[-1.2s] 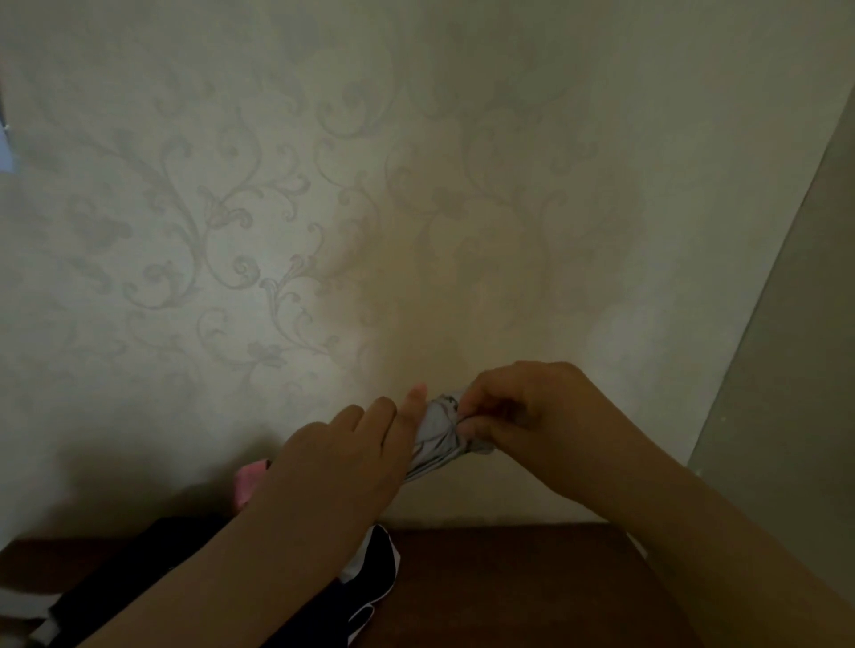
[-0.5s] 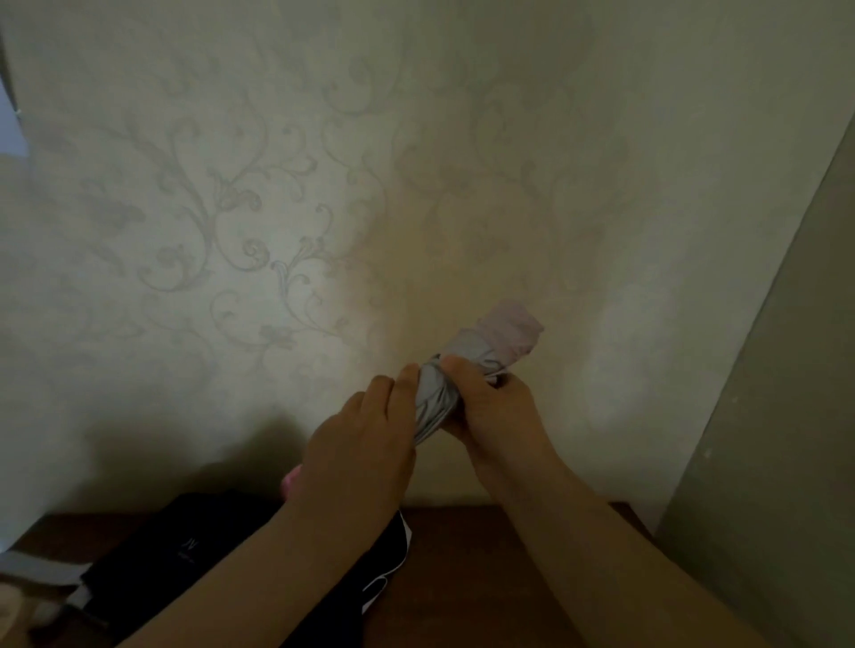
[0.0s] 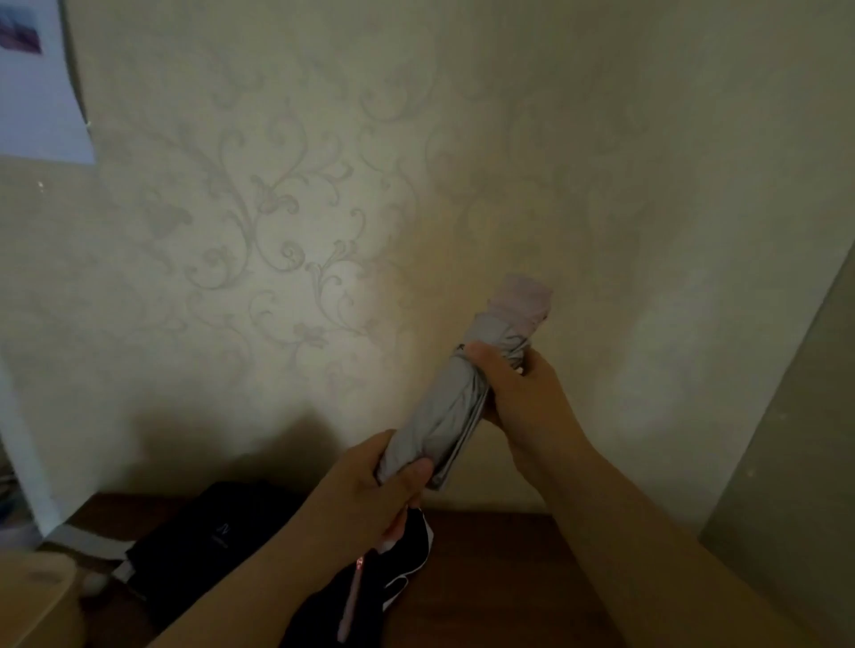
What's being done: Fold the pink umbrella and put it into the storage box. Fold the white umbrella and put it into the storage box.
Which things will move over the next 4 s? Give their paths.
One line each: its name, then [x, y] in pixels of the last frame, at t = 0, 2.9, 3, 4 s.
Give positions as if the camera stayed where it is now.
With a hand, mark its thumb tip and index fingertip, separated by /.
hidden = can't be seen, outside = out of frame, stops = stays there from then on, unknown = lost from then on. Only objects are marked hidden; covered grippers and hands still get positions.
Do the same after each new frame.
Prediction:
pink-grey folding umbrella with pink handle: [448, 408] outside outside outside
white folding umbrella with black lining: [406, 554] [406, 554] [406, 554] [380, 547]
left hand: [433, 453]/[423, 474] outside outside/[91, 626] outside
right hand: [466, 344]/[472, 339] outside outside [371, 617]/[366, 606]

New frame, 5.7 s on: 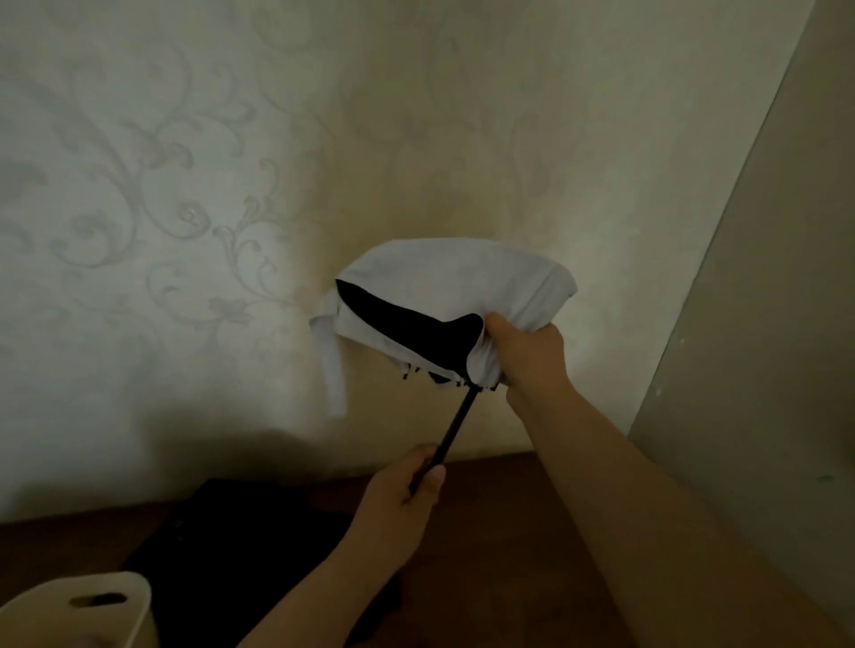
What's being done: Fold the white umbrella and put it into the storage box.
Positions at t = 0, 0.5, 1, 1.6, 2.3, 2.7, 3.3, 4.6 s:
white folding umbrella with black lining: [452, 310] [468, 266] [435, 282] [419, 316] [406, 324] [412, 317] [406, 329] [389, 302]
left hand: [442, 459]/[453, 447] [389, 466]/[408, 509] [410, 370]/[436, 397] [426, 373]/[433, 381] [409, 378]/[418, 405] [419, 373]/[429, 393] [408, 374]/[415, 411] [391, 362]/[399, 363]
right hand: [484, 317]/[498, 311] [486, 274]/[504, 262] [457, 292]/[468, 272] [446, 328]/[461, 313] [422, 339]/[456, 351] [412, 342]/[452, 328] [409, 349]/[424, 330] [390, 336]/[414, 314]

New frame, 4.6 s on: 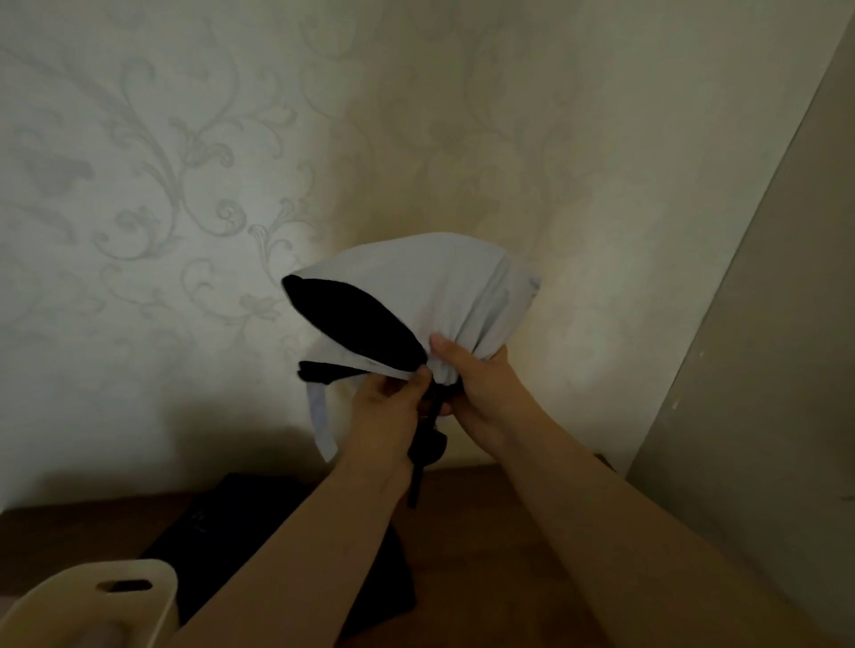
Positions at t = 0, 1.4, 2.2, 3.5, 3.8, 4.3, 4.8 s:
white folding umbrella with black lining: [419, 305] [432, 318] [428, 308] [436, 298] [437, 294] [428, 297] [416, 317]
left hand: [427, 364]/[433, 365] [468, 430]/[465, 388] [475, 438]/[407, 391] [465, 422]/[458, 427] [456, 426]/[467, 421] [447, 391]/[458, 390] [436, 394]/[451, 379]
right hand: [427, 338]/[446, 317] [429, 368]/[480, 320] [421, 366]/[482, 305] [433, 349]/[495, 291] [433, 347]/[494, 295] [430, 359]/[469, 314] [420, 370]/[456, 333]

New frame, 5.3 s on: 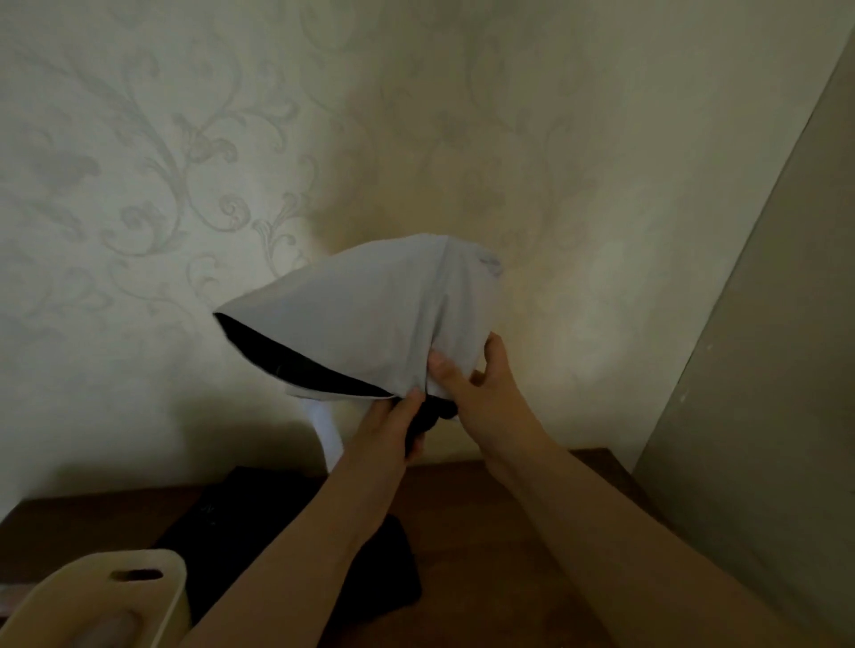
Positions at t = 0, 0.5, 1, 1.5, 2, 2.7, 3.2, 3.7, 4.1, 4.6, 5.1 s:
white folding umbrella with black lining: [385, 321] [388, 385] [374, 412] [377, 498] [399, 541] [407, 583] [403, 579] [401, 577] [408, 585] stops
left hand: [416, 378]/[438, 388] [405, 437]/[416, 434] [397, 464]/[408, 460] [398, 552]/[405, 542] [407, 578]/[394, 518] [431, 586]/[431, 560] [425, 583]/[420, 573] [422, 576]/[415, 571] [428, 588]/[415, 578] [428, 601]/[416, 572] [422, 595]/[424, 565]
right hand: [429, 350]/[452, 328] [433, 376]/[483, 342] [458, 376]/[492, 347] [410, 465]/[425, 445] [411, 567]/[417, 524] [425, 617]/[444, 539] [468, 599]/[453, 558] [515, 622]/[523, 599] outside/[538, 628] [448, 596]/[445, 569] [454, 600]/[431, 573]

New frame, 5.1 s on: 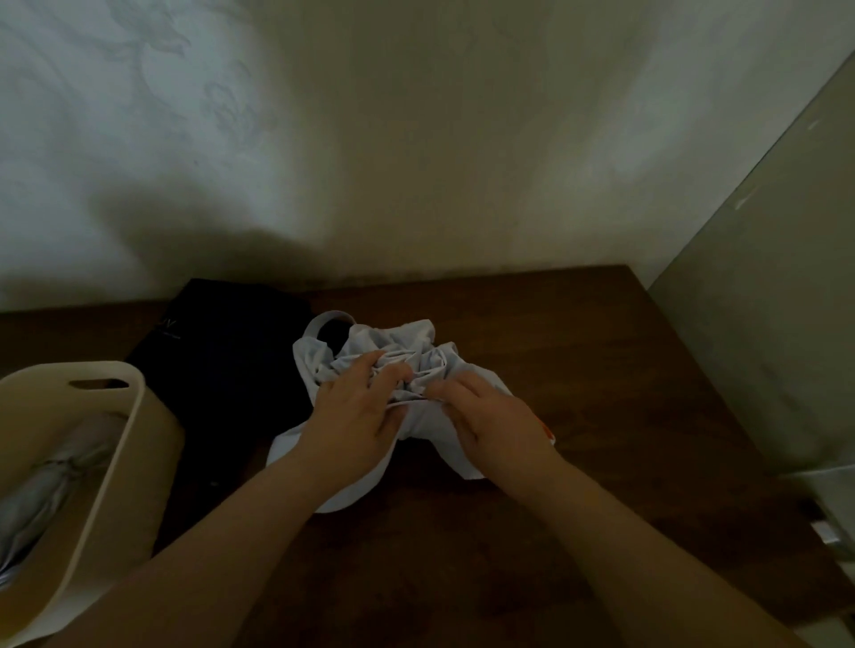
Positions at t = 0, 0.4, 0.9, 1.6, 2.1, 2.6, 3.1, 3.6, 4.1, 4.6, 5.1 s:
white folding umbrella with black lining: [393, 394] [390, 394] [387, 390] [387, 379] [388, 374] [380, 375] [377, 383] [384, 385] [383, 385] [389, 375] [385, 373]
left hand: [406, 405]/[410, 377] [405, 406]/[425, 374] [396, 388]/[402, 372] [375, 419]/[408, 372] [393, 410]/[417, 366] [406, 401]/[412, 364] [413, 387]/[397, 348] [419, 406]/[432, 357] [390, 363]/[399, 334] [393, 360]/[400, 336] [417, 381]/[410, 332]
right hand: [442, 409]/[417, 384] [433, 408]/[420, 391] [449, 424]/[454, 413] [477, 422]/[470, 407] [467, 353]/[459, 331] [447, 367]/[449, 374] [436, 374]/[445, 392] [421, 384]/[428, 370] [487, 435]/[498, 411] [541, 373]/[547, 368] [550, 388]/[542, 364]

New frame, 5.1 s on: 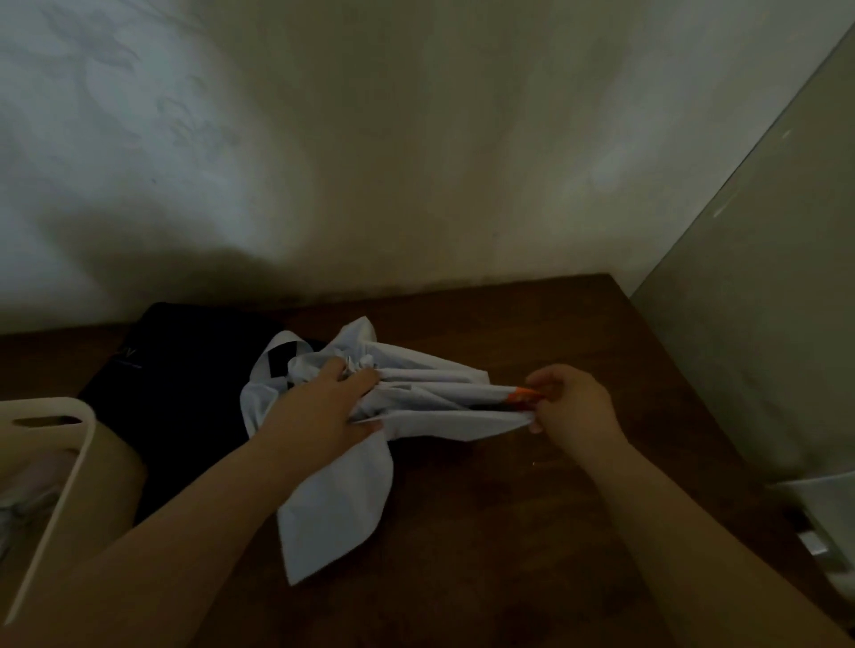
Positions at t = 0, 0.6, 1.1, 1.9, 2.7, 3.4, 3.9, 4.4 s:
white folding umbrella with black lining: [358, 401] [363, 402] [363, 403] [351, 394] [333, 398] [340, 401] [339, 406] [336, 410]
left hand: [391, 409]/[384, 355] [393, 409]/[383, 347] [384, 391]/[388, 369] [374, 375]/[367, 360] [374, 390]/[368, 364] [370, 393]/[371, 384] [354, 384]/[370, 371] [354, 391]/[357, 358]
right hand: [531, 410]/[523, 385] [410, 416]/[405, 385] [394, 402]/[383, 390] [516, 377]/[515, 357] [468, 412]/[464, 373] [383, 415]/[381, 411] [365, 390]/[370, 401] [360, 418]/[344, 410]

